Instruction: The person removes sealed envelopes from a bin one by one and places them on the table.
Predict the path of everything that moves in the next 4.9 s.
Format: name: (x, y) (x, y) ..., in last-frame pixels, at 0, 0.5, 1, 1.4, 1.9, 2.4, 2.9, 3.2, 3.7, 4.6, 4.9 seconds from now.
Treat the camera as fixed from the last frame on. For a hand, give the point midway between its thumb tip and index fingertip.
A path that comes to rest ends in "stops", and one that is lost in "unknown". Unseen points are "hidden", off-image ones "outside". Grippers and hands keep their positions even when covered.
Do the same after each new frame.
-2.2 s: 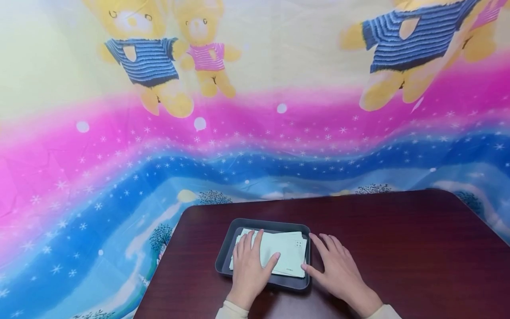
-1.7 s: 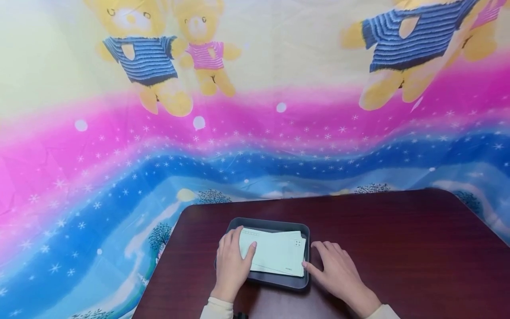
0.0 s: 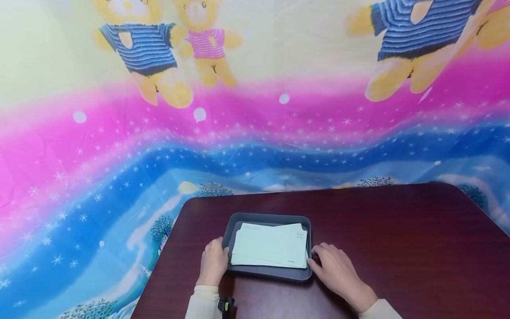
left hand: (228, 245) (224, 247) (225, 248) (225, 249) (225, 249) (225, 249) (228, 238) (232, 235) (242, 237) (255, 241) (259, 243)
right hand: (314, 260) (316, 257) (317, 256) (318, 256) (318, 256) (316, 257) (317, 253) (315, 251) (308, 247) (290, 242) (287, 242)

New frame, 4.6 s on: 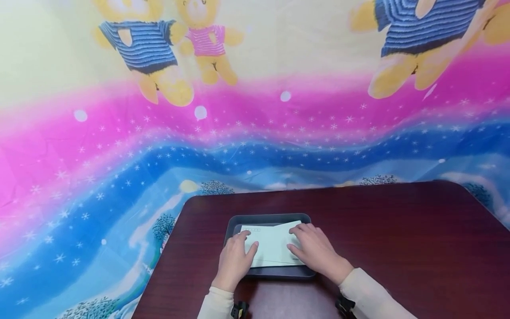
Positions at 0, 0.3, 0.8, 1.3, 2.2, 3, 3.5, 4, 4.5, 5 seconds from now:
pale green envelope: (273, 245) (273, 245) (273, 245) (273, 245) (274, 244) (282, 232) (294, 228) (316, 223) (334, 220) (347, 219)
left hand: (256, 239) (260, 242) (262, 243) (261, 242) (258, 240) (257, 235) (263, 236) (274, 242) (281, 245) (285, 249)
right hand: (291, 241) (288, 241) (290, 242) (288, 241) (290, 230) (300, 217) (314, 214) (337, 209) (354, 206) (368, 205)

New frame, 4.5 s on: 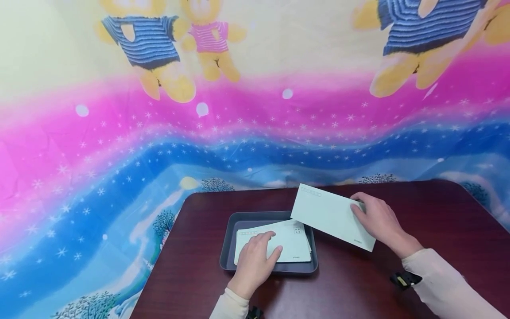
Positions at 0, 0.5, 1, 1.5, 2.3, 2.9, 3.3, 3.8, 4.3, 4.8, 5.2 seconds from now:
pale green envelope: (334, 217) (347, 216) (360, 215) (376, 219) (387, 221) (392, 222) (393, 225) (394, 225) stops
left hand: (281, 242) (285, 245) (295, 246) (303, 249) (318, 253) (322, 257) (325, 259) (328, 260) (333, 261) (338, 262) (342, 264)
right hand: (354, 203) (368, 203) (381, 203) (398, 207) (411, 210) (418, 213) (420, 217) (411, 219) (390, 225) (385, 230) (387, 230)

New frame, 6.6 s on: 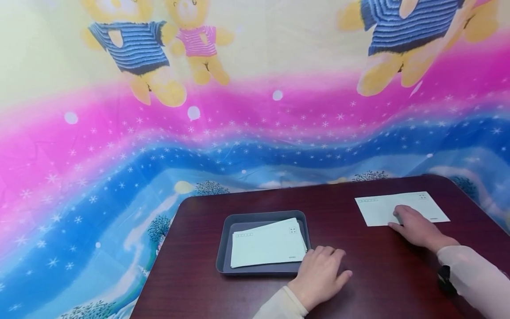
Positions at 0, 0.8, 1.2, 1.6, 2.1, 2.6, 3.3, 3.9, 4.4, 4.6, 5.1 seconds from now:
left hand: (351, 264) (356, 262) (355, 261) (355, 262) (350, 259) (339, 256) (328, 254) (319, 253) (310, 251) (306, 249) (295, 248)
right hand: (395, 222) (401, 219) (402, 218) (399, 214) (385, 211) (375, 219) (356, 228) (346, 234) (337, 238) (334, 239) (324, 243)

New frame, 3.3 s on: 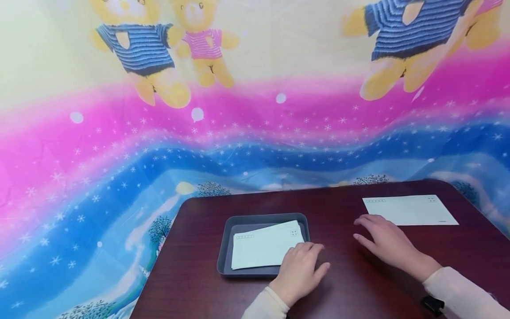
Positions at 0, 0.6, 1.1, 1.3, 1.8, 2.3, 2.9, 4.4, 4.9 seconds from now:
left hand: (329, 257) (320, 256) (312, 254) (307, 252) (296, 251) (286, 252) (277, 252) (261, 246) (261, 244)
right hand: (357, 231) (348, 238) (339, 241) (335, 242) (325, 246) (313, 250) (302, 253) (289, 249) (288, 247)

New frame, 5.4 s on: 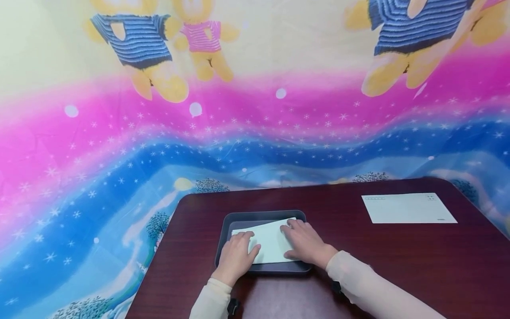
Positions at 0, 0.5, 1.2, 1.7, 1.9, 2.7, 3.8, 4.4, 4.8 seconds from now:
pale green envelope: (268, 241) (268, 241) (269, 242) (268, 244) (268, 243) (268, 235) (279, 225) (289, 224) (294, 223)
left hand: (259, 241) (258, 240) (257, 240) (257, 240) (256, 239) (255, 233) (258, 230) (266, 234) (271, 234)
right hand: (285, 243) (285, 243) (285, 241) (285, 232) (285, 228) (284, 219) (296, 210) (307, 209) (314, 209)

